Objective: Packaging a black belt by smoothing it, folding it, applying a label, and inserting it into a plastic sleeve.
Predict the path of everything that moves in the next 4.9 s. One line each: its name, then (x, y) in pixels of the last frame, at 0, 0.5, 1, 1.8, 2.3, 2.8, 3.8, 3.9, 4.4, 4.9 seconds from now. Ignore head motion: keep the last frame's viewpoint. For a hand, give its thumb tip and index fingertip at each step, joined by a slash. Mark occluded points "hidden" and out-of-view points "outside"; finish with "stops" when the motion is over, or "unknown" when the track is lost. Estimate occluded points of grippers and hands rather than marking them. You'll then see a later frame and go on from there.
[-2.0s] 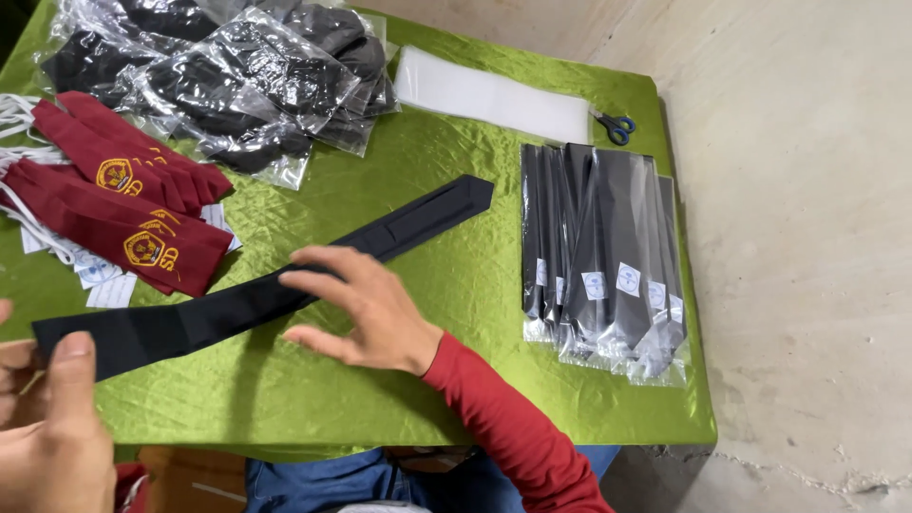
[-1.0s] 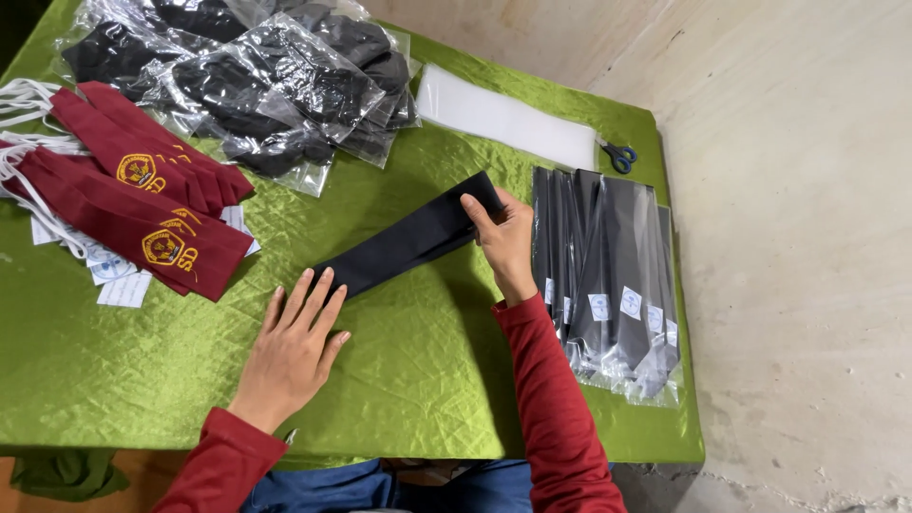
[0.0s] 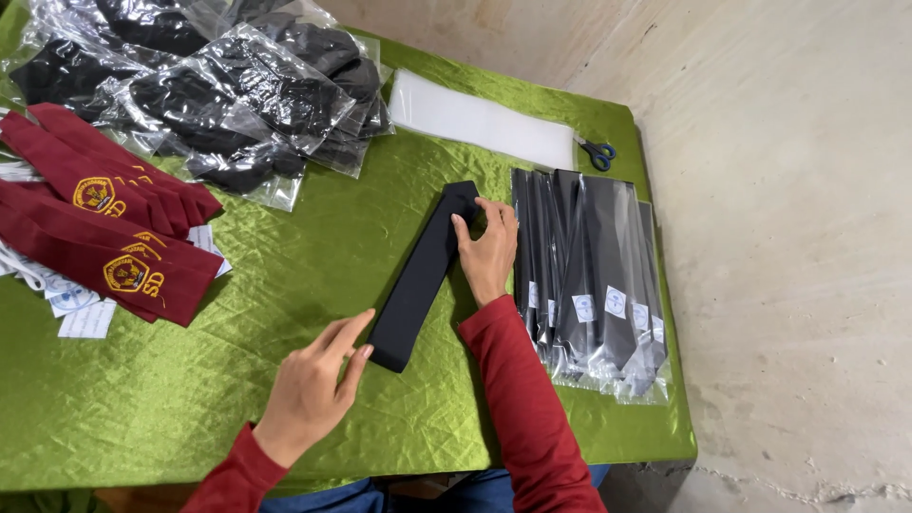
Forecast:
black necktie: (425, 276) (430, 275) (423, 280) (425, 285) (402, 266) (403, 266) (406, 274) (407, 276) (418, 266) (414, 270)
left hand: (367, 349)/(370, 310) (419, 242)/(406, 218) (414, 225)/(397, 207) (426, 235)/(427, 208) (399, 216)/(393, 192) (388, 209)/(388, 197) (402, 223)/(403, 207) (402, 226)/(399, 201) (388, 215)/(382, 190) (408, 235)/(396, 191)
right hand: (457, 217)/(476, 202) (469, 216)/(481, 197) (443, 232)/(470, 191) (432, 224)/(429, 226) (395, 273)/(399, 222) (404, 243)/(410, 211) (416, 233)/(434, 208) (417, 234)/(425, 213) (419, 238)/(425, 212) (412, 231)/(418, 220)

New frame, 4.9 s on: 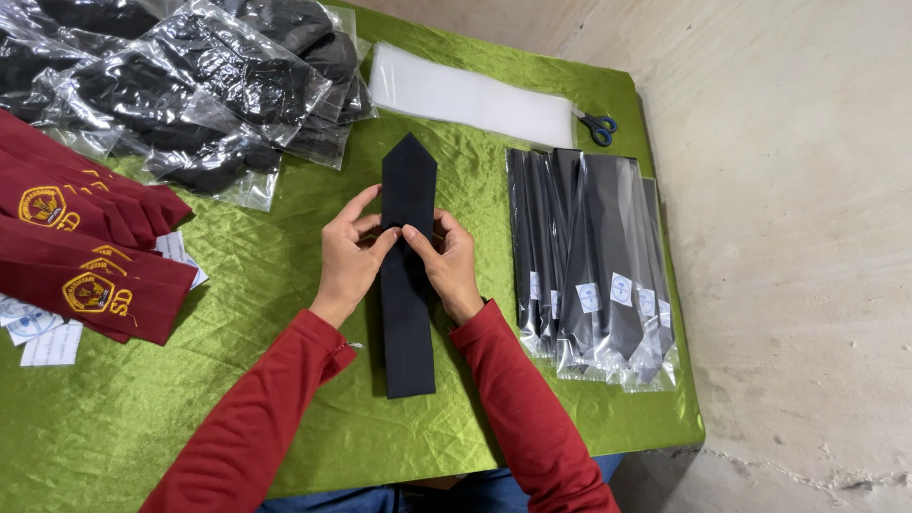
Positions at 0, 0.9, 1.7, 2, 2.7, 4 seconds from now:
black necktie: (408, 268) (401, 311) (401, 311) (401, 311) (400, 319) (400, 321)
left hand: (399, 232)/(384, 184) (395, 224)/(391, 201) (396, 217)/(396, 237) (400, 220)/(400, 233) (402, 222)/(400, 239) (397, 224)/(397, 240)
right hand: (404, 227)/(409, 213) (410, 217)/(407, 224) (418, 215)/(414, 231) (415, 217)/(413, 230) (418, 222)/(415, 227) (411, 219)/(409, 240)

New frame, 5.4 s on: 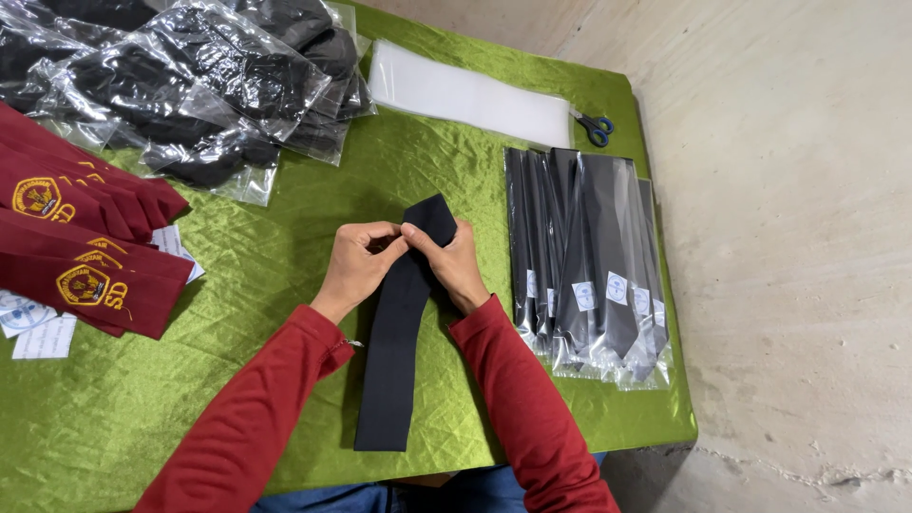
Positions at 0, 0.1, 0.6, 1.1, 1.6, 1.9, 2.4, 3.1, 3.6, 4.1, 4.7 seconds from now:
black necktie: (398, 322) (398, 322) (395, 326) (396, 326) (397, 328) (395, 329) (394, 333) (403, 296) (412, 269) (400, 234) (396, 209)
left hand: (415, 233)/(410, 253) (417, 235)/(411, 254) (418, 233)/(412, 251) (419, 234)/(415, 253) (420, 242)/(415, 257) (420, 242)/(414, 257) (419, 245)/(417, 254) (402, 217)/(408, 225) (405, 227)/(409, 211) (390, 216)/(388, 188) (385, 215)/(385, 184)
right hand: (416, 210)/(418, 235) (438, 206)/(429, 237) (421, 211)/(421, 228) (426, 210)/(422, 216) (450, 197)/(423, 210) (436, 200)/(418, 210) (437, 200)/(411, 219) (423, 214)/(419, 241) (431, 210)/(424, 239) (397, 226)/(402, 249) (407, 222)/(408, 245)

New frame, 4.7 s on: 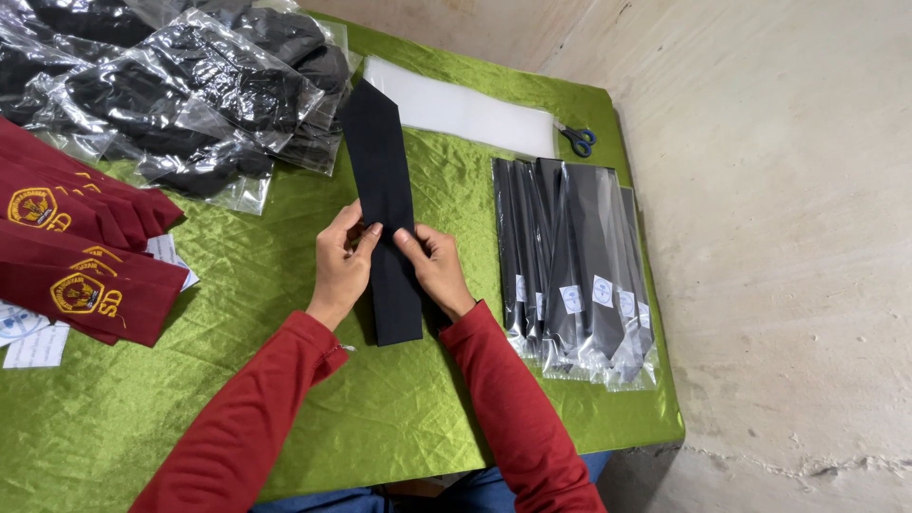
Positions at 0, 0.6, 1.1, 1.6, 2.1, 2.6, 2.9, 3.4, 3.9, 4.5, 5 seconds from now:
black necktie: (386, 217) (369, 201) (334, 185) (311, 195) (323, 205) (317, 204) (316, 206) (338, 206) (383, 237) (378, 224) (392, 251)
left hand: (375, 223)/(375, 192) (360, 210)/(348, 179) (334, 201)/(313, 171) (316, 203)/(280, 180) (281, 203)/(281, 202) (297, 209)/(283, 194) (291, 216)/(273, 203) (339, 204)/(323, 181) (372, 216)/(378, 190) (354, 202)/(375, 186) (372, 224)/(389, 212)
right hand: (398, 229)/(398, 252) (389, 247)/(396, 272) (366, 268)/(387, 281) (406, 248)/(410, 228) (440, 237)/(435, 213) (400, 234)/(420, 203) (412, 230)/(422, 201) (400, 244)/(409, 252) (397, 228)/(381, 228) (360, 249)/(368, 243) (382, 221)/(379, 241)

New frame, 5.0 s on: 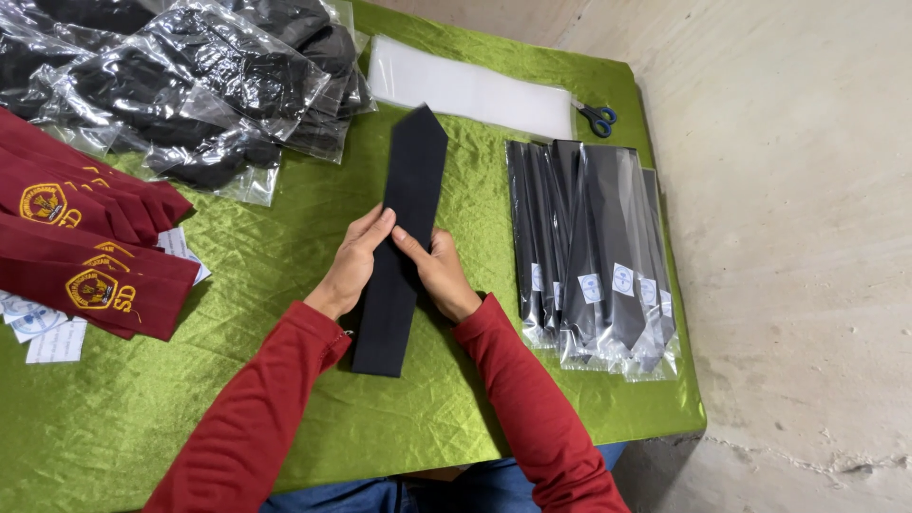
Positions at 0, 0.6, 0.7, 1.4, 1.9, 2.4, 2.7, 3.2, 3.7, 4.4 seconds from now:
black necktie: (402, 242) (394, 287) (394, 289) (390, 310) (393, 317) (391, 323) (391, 326) (393, 333) (392, 333) (393, 318)
left hand: (381, 215)/(398, 201) (392, 225)/(400, 232) (395, 225)/(398, 240) (401, 212)/(386, 254) (405, 219)/(386, 262) (404, 226)/(387, 264) (412, 230)/(405, 259) (419, 243)/(422, 246) (415, 239)/(416, 250) (406, 227)/(399, 204)
right hand: (391, 212)/(389, 233) (396, 222)/(395, 243) (408, 217)/(402, 244) (410, 215)/(401, 241) (413, 215)/(406, 237) (420, 210)/(412, 236) (420, 211)/(415, 236) (437, 205)/(431, 233) (406, 219)/(410, 240) (406, 222)/(408, 207)

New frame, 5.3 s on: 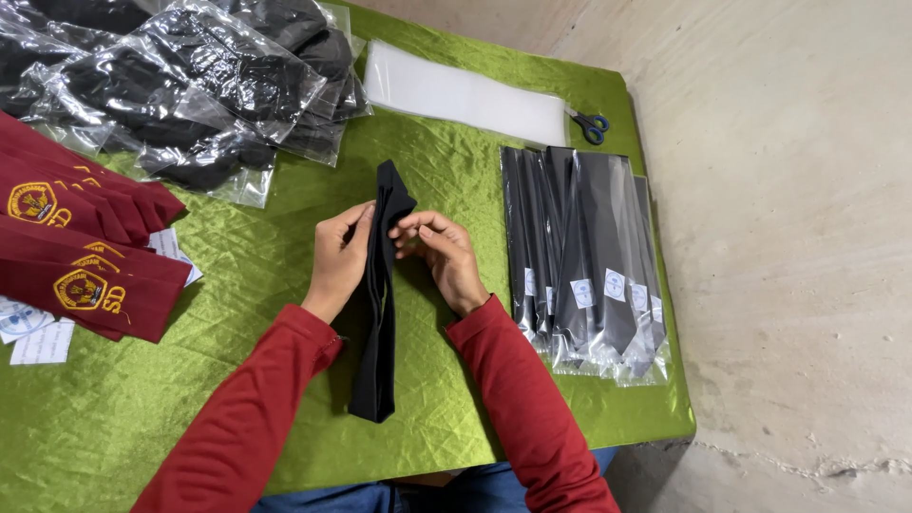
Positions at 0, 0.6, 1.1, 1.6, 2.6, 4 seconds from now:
black necktie: (379, 291) (387, 277) (387, 291) (385, 298) (385, 311) (380, 306)
left hand: (370, 214)/(384, 221) (384, 221)/(380, 185) (398, 235)/(399, 203) (383, 219)/(393, 225) (385, 220)/(390, 233) (385, 209)/(387, 209)
right hand: (423, 228)/(401, 223) (415, 215)/(409, 208) (411, 211)/(409, 236) (408, 210)/(399, 222) (417, 219)/(411, 231) (393, 230)/(404, 228)

